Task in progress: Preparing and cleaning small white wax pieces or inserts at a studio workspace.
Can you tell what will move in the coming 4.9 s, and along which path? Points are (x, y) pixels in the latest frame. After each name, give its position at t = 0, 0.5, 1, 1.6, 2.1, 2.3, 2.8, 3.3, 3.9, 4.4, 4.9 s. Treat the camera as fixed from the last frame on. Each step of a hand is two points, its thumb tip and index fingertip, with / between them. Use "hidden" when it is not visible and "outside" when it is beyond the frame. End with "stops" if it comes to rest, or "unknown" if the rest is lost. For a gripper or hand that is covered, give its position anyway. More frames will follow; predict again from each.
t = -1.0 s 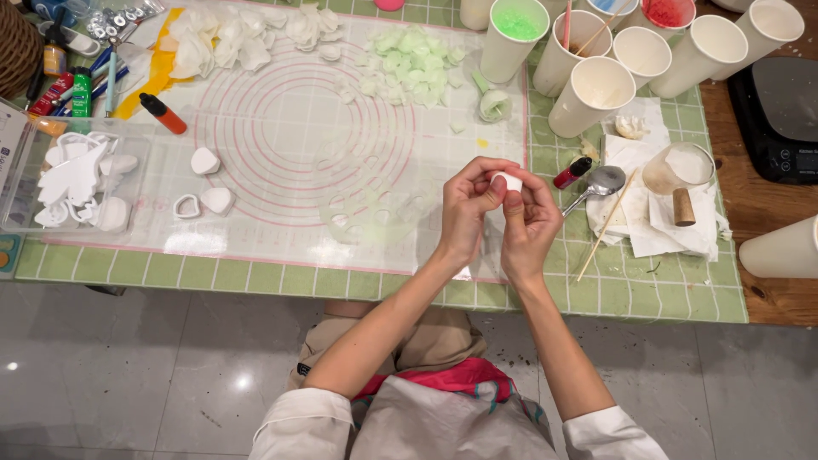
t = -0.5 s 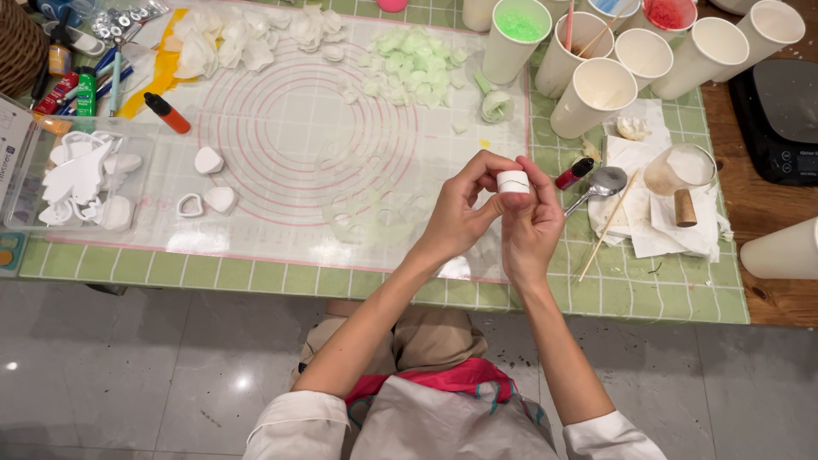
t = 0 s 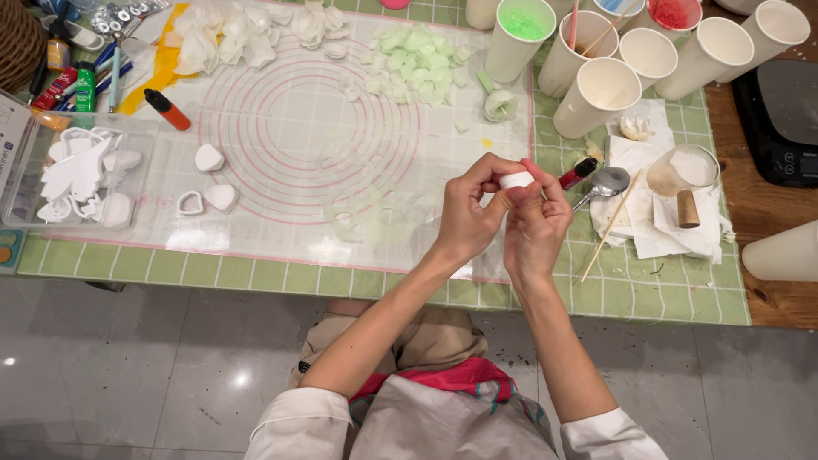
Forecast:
white petal mold half (convex): (515, 178) (498, 166) (497, 215) stops
white petal mold half (concave): (516, 184) (503, 171) (548, 184) (543, 191) (577, 207) (567, 207) (561, 199) (553, 203) (546, 216) (538, 218) (499, 229)
thin translucent wax petal: hidden hidden (549, 178) (538, 186) (537, 170) (530, 171) (525, 165) (519, 166) hidden hidden hidden
small white petal-shaped cutter: hidden (464, 228) (464, 228) (464, 228) (464, 228) (464, 228) (464, 228) (464, 228) (464, 228) (467, 221) (385, 205)
left hand: (518, 188)/(521, 174) (499, 161)/(496, 149) (502, 210)/(494, 208) (531, 182)/(528, 176) (532, 163)/(522, 166) (525, 165)/(515, 169) (520, 161)/(508, 167) (516, 166)/(505, 169) (432, 76)/(422, 76) (469, 235)/(473, 219) (385, 217)/(390, 185)
right hand: (536, 186)/(527, 165) (511, 184)/(506, 153) (565, 186)/(545, 168) (556, 188)/(543, 175) (543, 185)/(556, 169) (533, 184)/(539, 172) (527, 180)/(539, 161) (525, 179)/(527, 169) (520, 200)/(517, 189) (511, 199)/(508, 191) (472, 216)/(466, 207)

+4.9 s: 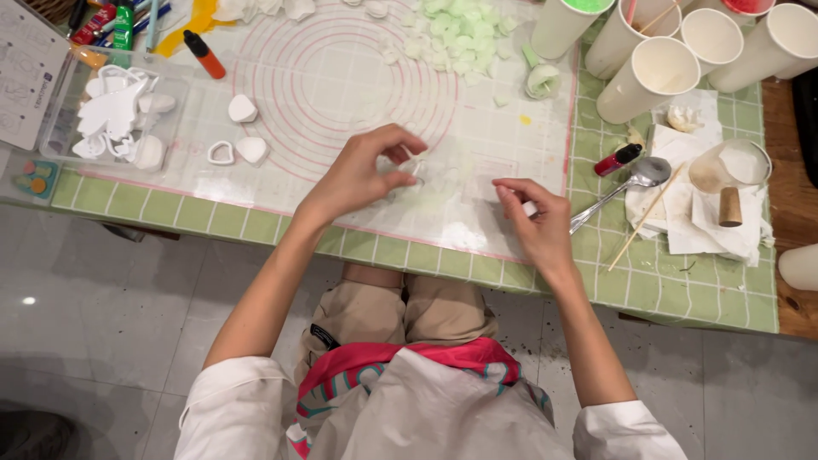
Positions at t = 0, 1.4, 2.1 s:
small white petal-shaped cutter: (418, 170) (411, 201) (409, 209)
left hand: (414, 184)/(423, 151) (403, 212)/(408, 196) (398, 214)/(405, 207)
right hand: (502, 192)/(497, 183) (419, 213)/(422, 200) (414, 217)/(414, 208)

